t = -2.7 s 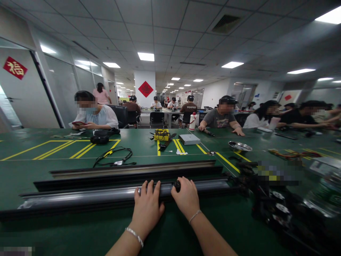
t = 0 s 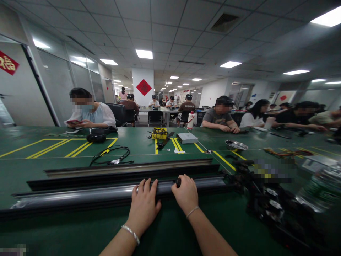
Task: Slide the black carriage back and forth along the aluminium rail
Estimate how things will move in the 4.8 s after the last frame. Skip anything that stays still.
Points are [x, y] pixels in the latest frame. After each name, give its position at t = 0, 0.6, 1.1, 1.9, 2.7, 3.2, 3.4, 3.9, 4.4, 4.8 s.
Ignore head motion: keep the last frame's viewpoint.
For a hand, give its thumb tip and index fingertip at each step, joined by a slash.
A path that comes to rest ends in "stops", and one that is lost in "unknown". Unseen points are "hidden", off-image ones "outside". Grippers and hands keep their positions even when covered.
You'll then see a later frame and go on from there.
small black carriage: [178, 183] [178, 183] [179, 183] [179, 182] [182, 182] [183, 182] [183, 182] [185, 181] [189, 182] [190, 182]
right hand: [178, 185]/[177, 181] [178, 184]/[178, 180] [178, 184]/[180, 183] [179, 183]/[180, 183] [182, 183]/[183, 182] [183, 183]/[185, 178] [183, 183]/[185, 180] [185, 183]/[186, 180] [187, 183]/[189, 179] [189, 183]/[190, 178]

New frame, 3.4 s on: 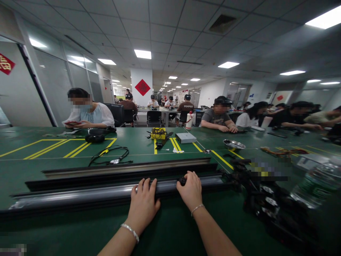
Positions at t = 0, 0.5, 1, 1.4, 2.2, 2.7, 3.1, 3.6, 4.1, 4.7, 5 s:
small black carriage: [182, 181] [184, 181] [187, 181] [189, 181] [190, 180] [191, 178] [193, 178] [194, 178] [197, 180] stops
right hand: [182, 182]/[184, 179] [184, 182]/[185, 179] [186, 182]/[188, 178] [187, 181]/[189, 177] [190, 181]/[189, 176] [191, 181]/[190, 173] [194, 182]/[192, 173] [195, 181]/[194, 172] [196, 181]/[200, 177] stops

